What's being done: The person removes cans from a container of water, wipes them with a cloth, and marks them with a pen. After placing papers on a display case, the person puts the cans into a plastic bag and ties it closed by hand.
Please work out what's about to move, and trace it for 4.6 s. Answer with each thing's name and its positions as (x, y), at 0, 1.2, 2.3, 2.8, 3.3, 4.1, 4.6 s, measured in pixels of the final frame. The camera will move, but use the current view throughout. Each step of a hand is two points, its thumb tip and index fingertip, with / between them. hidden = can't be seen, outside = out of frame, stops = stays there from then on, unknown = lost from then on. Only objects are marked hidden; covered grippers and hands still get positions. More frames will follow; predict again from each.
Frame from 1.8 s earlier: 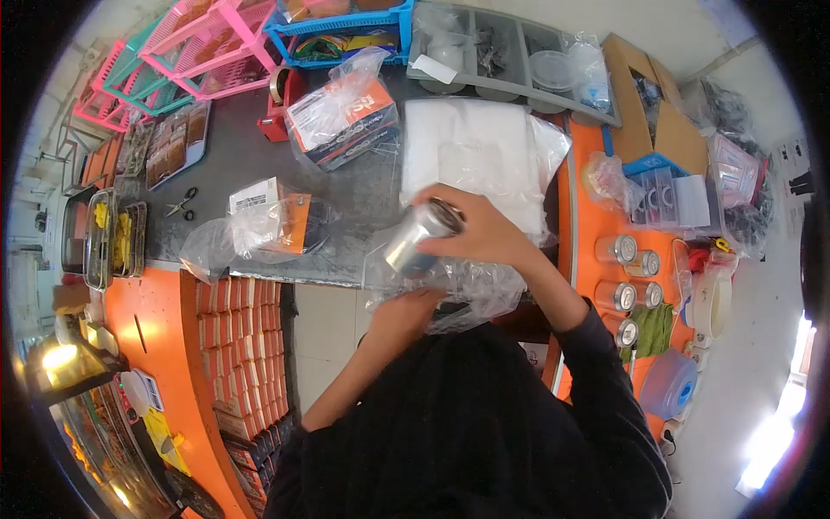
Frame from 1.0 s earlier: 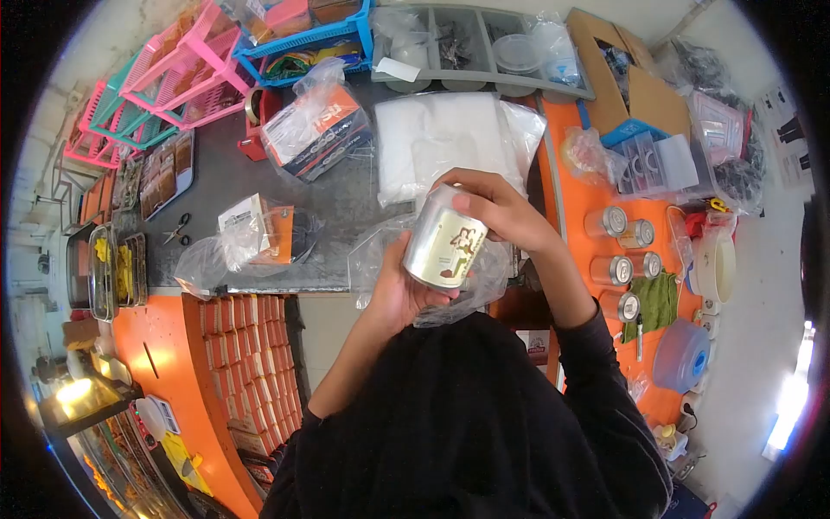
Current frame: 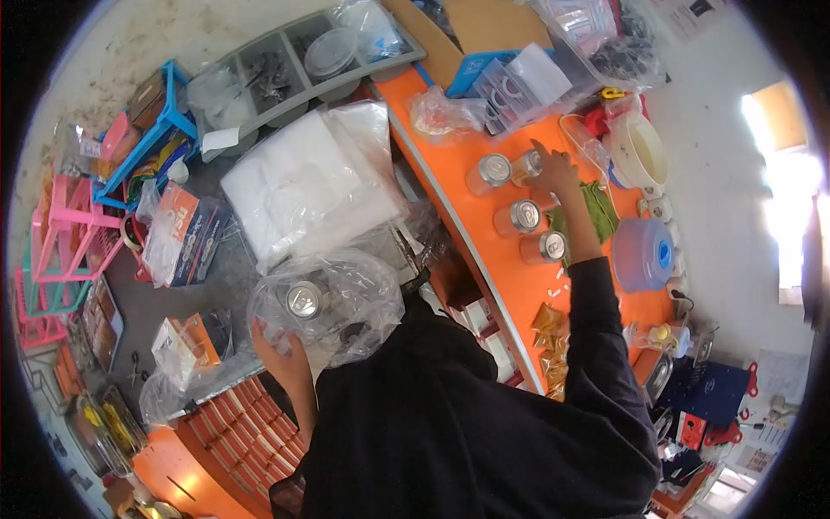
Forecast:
silver-topped drink can: (528, 166) (333, 271) stops
silver-topped drink can: (489, 174) (489, 174) (368, 269) stops
silver-topped drink can: (517, 218) (517, 218) (517, 218) (517, 218) (503, 213) (341, 308) (359, 305)
clear plastic bag: (327, 309) (328, 302) (304, 304) (330, 300) (332, 299) (325, 308) (339, 297)
left hand: (292, 332)/(255, 314) (308, 329)/(268, 306) (399, 331)/(401, 284) (391, 336)/(415, 297) (385, 336)/(378, 292) (342, 354)/(351, 339) (356, 354)/(368, 333)
right hand: (538, 171)/(545, 141) (403, 243)/(407, 208) (382, 283)/(365, 234) (389, 272)/(384, 239) (506, 207)/(509, 194) (349, 319)/(342, 270) (416, 283)/(411, 256)

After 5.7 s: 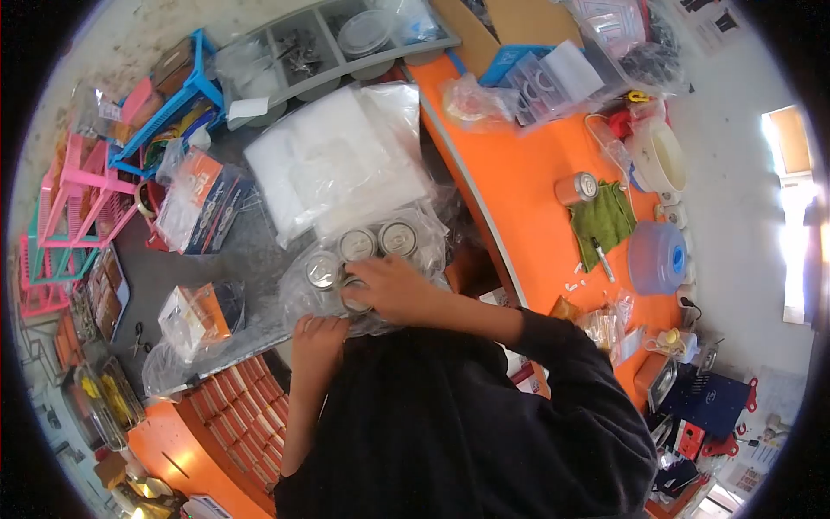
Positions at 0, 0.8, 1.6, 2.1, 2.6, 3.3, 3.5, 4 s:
silver-topped drink can: (576, 189) (457, 254) (307, 308) (307, 308) (307, 308) (307, 308) hidden hidden
clear plastic bag: (363, 270) (349, 286) (354, 281) (350, 285) (349, 282) (360, 276) (371, 274) (350, 276)
left hand: (337, 332)/(348, 319) (309, 320)/(283, 297) (281, 336)/(278, 330) (269, 371)/(239, 370) (298, 391)/(230, 361) (354, 303)/(349, 273) (365, 328)/(343, 252) (378, 303)/(383, 260)
right hand: (370, 298)/(349, 286) (467, 268)/(461, 221) (427, 237)/(430, 223) (446, 238)/(446, 235) (459, 275)/(466, 212) (333, 301)/(325, 286) (347, 306)/(337, 292) (336, 315)/(317, 291)

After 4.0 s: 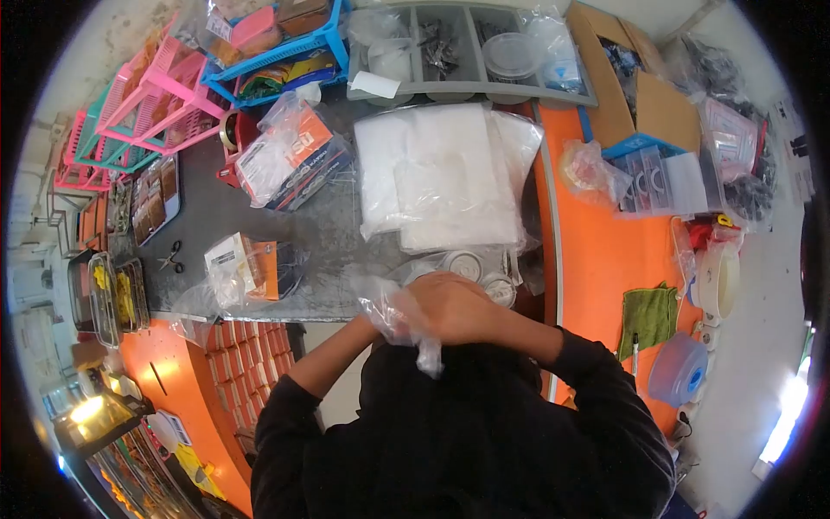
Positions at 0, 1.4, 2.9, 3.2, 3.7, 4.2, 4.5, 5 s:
silver-topped drink can: hidden (296, 235) (309, 288) (308, 289) hidden hidden hidden (309, 284)
silver-topped drink can: (463, 267) (327, 223) (322, 257) stops
silver-topped drink can: (498, 292) (360, 242) (359, 262) stops
clear plastic bag: (428, 298) (322, 251) (342, 281) (339, 288) (330, 282) (322, 286) (321, 295) (321, 294)
left hand: (444, 334)/(462, 293) (324, 250)/(311, 241) (329, 292)/(321, 287) (334, 298)/(325, 287) (330, 301)/(328, 289) (321, 296)/(315, 288) stops
right hand: (406, 336)/(394, 304) (354, 329)/(354, 269) (340, 171)/(342, 162) (347, 212)/(343, 207) (331, 300)/(335, 292) (336, 302)/(337, 294) (324, 282)/(326, 286) (331, 296)/(335, 299)

